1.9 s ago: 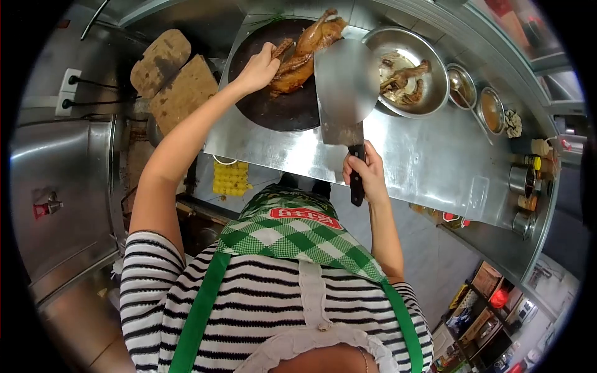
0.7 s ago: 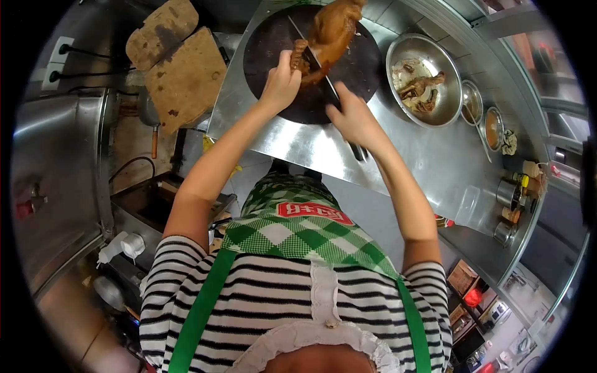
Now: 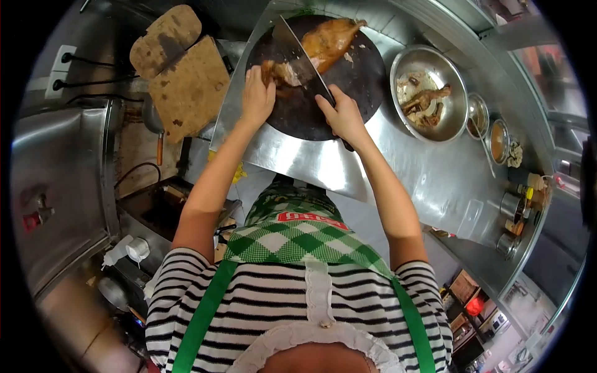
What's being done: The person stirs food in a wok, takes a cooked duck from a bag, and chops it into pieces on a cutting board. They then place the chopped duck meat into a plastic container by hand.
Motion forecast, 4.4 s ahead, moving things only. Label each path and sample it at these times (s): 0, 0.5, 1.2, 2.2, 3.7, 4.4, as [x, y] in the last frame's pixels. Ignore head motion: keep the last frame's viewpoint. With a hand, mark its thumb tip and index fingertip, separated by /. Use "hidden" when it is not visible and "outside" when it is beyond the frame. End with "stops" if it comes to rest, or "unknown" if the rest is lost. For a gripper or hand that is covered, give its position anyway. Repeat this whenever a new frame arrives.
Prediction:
steel cleaver with black handle: [303, 63] [288, 64] [277, 62] [399, 144] [364, 101] [342, 74]
cooked duck body: [327, 43] [330, 47] [434, 109] stops
duck wing meat portion: [278, 73] [261, 86] [255, 95] [328, 114] [320, 103] [300, 83]
left hand: [271, 79]/[265, 71] [256, 95]/[256, 88] [247, 102]/[248, 96] [329, 110]/[335, 99] [326, 105]/[306, 107] [301, 95]/[301, 85]
right hand: [317, 96]/[324, 99] [305, 91]/[308, 96] [293, 89]/[297, 89] [389, 182]/[386, 186] [378, 145]/[381, 146] [361, 113]/[362, 115]

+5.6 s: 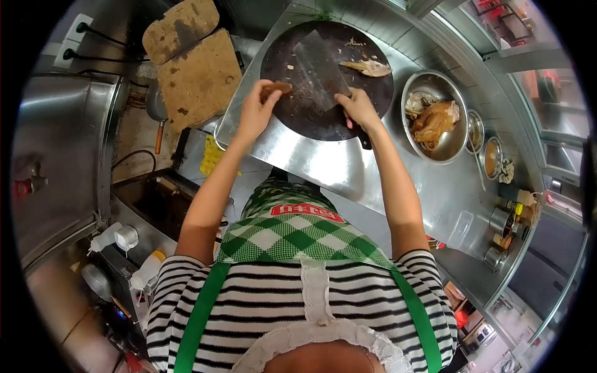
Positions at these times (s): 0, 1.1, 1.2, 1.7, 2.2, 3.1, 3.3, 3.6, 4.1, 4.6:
steel cleaver with black handle: [323, 75] [290, 50] [296, 50] [302, 51] [288, 30] [296, 50] [281, 43] [284, 59] [282, 61] [396, 99]
duck wing meat portion: [277, 90] [296, 90] [298, 90] [304, 91] [301, 82] [293, 81] [291, 85] [287, 91] [320, 77] [335, 86]
left hand: [279, 90]/[277, 86] [287, 89]/[284, 86] [290, 90]/[286, 88] [294, 89]/[289, 86] [294, 89]/[290, 86] [293, 96]/[282, 87] [289, 103]/[281, 97] [284, 104]/[280, 98] [288, 96]/[284, 91] [324, 67]/[321, 63]
right hand: [337, 96]/[339, 104] [308, 73]/[315, 76] [315, 74]/[320, 80] [317, 74]/[325, 80] [301, 59]/[309, 62] [319, 76]/[328, 81] [299, 76]/[308, 79] [305, 81]/[314, 86] [303, 86]/[313, 90] [395, 133]/[394, 139]

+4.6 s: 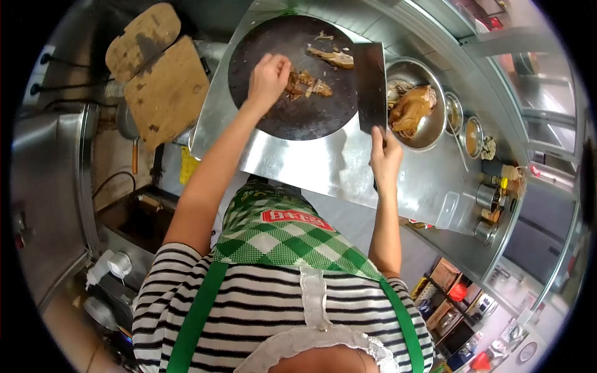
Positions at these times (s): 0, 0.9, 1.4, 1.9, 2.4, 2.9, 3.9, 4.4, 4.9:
steel cleaver with black handle: [371, 93] [354, 124] [372, 122] [343, 115] [310, 48] [272, 51] [279, 48] [368, 112] [356, 132]
duck wing meat portion: [306, 86] [316, 86] [342, 90] [319, 88] [280, 90] [276, 92] [278, 94] [315, 84] [323, 83]
left hand: [293, 67]/[290, 63] [307, 90]/[306, 68] [346, 97]/[348, 82] [308, 62]/[301, 51] [278, 96]/[278, 90] [273, 96]/[274, 90] [269, 103]/[268, 95] [301, 92]/[312, 71] [329, 92]/[330, 78]
right hand: [373, 129]/[373, 134] [361, 151]/[358, 165] [372, 146]/[368, 157] [353, 148]/[349, 156] [316, 83]/[320, 89] [294, 85]/[304, 90] [307, 83]/[313, 85] [368, 140]/[363, 156] [356, 156]/[351, 165]

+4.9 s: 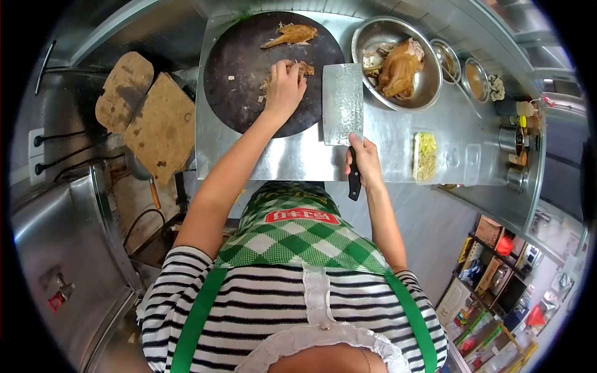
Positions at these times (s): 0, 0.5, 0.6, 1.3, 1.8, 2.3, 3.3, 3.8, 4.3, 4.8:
steel cleaver with black handle: [343, 110] [341, 110] [340, 109] [343, 110] [339, 105] [332, 95] [417, 193] [451, 182] [464, 196] [463, 200]
duck wing meat portion: [295, 73] [300, 72] [302, 75] [302, 72] [295, 78] [298, 74] hidden hidden [440, 156] [434, 149]
left hand: [304, 79]/[299, 65] [298, 70]/[293, 63] [302, 81]/[298, 72] [302, 85]/[303, 58] [285, 93]/[289, 66] [294, 76]/[292, 61] [428, 171]/[428, 148] [448, 155]/[444, 142] [441, 157]/[445, 149] [440, 162]/[439, 154]
right hand: [351, 135]/[349, 146] [349, 133]/[344, 143] [348, 134]/[342, 144] [350, 135]/[346, 144] [349, 128]/[347, 139] [343, 117]/[340, 126] [412, 207]/[407, 212] [452, 197]/[449, 204] [466, 217]/[463, 221] [464, 219]/[461, 224]

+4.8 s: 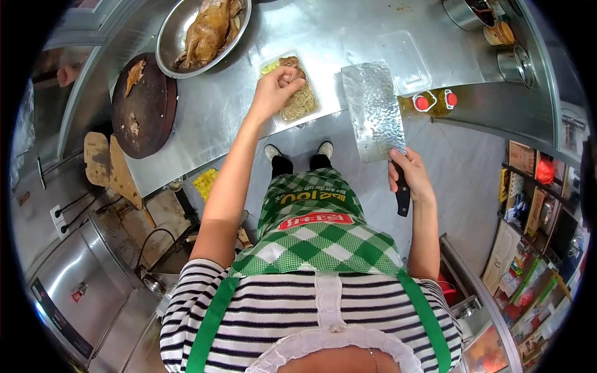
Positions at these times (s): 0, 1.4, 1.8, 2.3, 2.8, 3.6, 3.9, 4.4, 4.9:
steel cleaver with black handle: [375, 117] [343, 103] [329, 100] [371, 91] [328, 71] [145, 121] [144, 131] [295, 132] [351, 131]
small duck meat scraps: [133, 126] [133, 126] [133, 126] [133, 126] [134, 127] [136, 126] [137, 128] [276, 114] [302, 102]
left hand: [302, 84]/[298, 75] [293, 92]/[287, 90] [297, 94]/[298, 91] [297, 82]/[295, 72] [139, 125]/[130, 127] [134, 134]/[127, 121] [137, 134]/[128, 124] [278, 121]/[274, 96] [299, 101]/[295, 86]
right hand: [392, 149]/[391, 158] [368, 138]/[369, 148] [358, 129]/[364, 139] [393, 127]/[396, 141] [349, 118]/[352, 125] [155, 132]/[159, 137] [156, 143]/[160, 147] [302, 166]/[303, 171] [361, 164]/[361, 171]

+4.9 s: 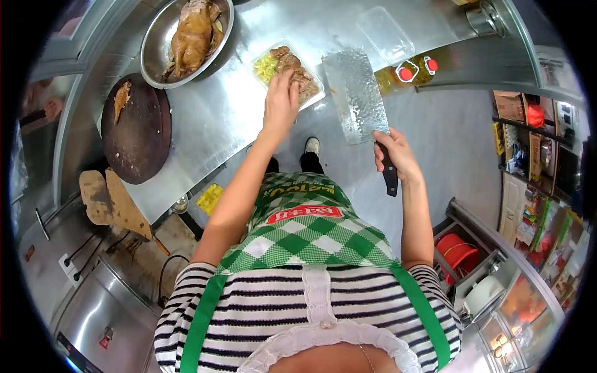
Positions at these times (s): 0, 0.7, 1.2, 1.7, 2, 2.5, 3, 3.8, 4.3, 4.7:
steel cleaver with black handle: [357, 103] [309, 83] [271, 56] [141, 115] [100, 163] [106, 164] [107, 156] [112, 147] [123, 158] [121, 164]
small duck meat scraps: [302, 86] hidden hidden [288, 86] stops
small bony duck piece: hidden hidden hidden [127, 148] [127, 166] [127, 166] [128, 164] [126, 151] [129, 166] [123, 173]
left hand: [300, 85]/[294, 71] [283, 94]/[286, 82] [227, 30]/[228, 32] [132, 148]/[124, 146] [132, 172]/[127, 175] [131, 169]/[128, 172] [132, 167]/[124, 167] [127, 159]/[125, 157] [132, 171]/[128, 171] [128, 177]/[123, 177]
right hand: [374, 132]/[375, 138] [333, 117]/[334, 124] [286, 96]/[287, 101] [166, 129]/[175, 126] [116, 163]/[121, 157] [116, 161]/[123, 154] [119, 155]/[126, 147] [127, 155]/[137, 155] [136, 157]/[147, 151] [136, 163]/[147, 159]

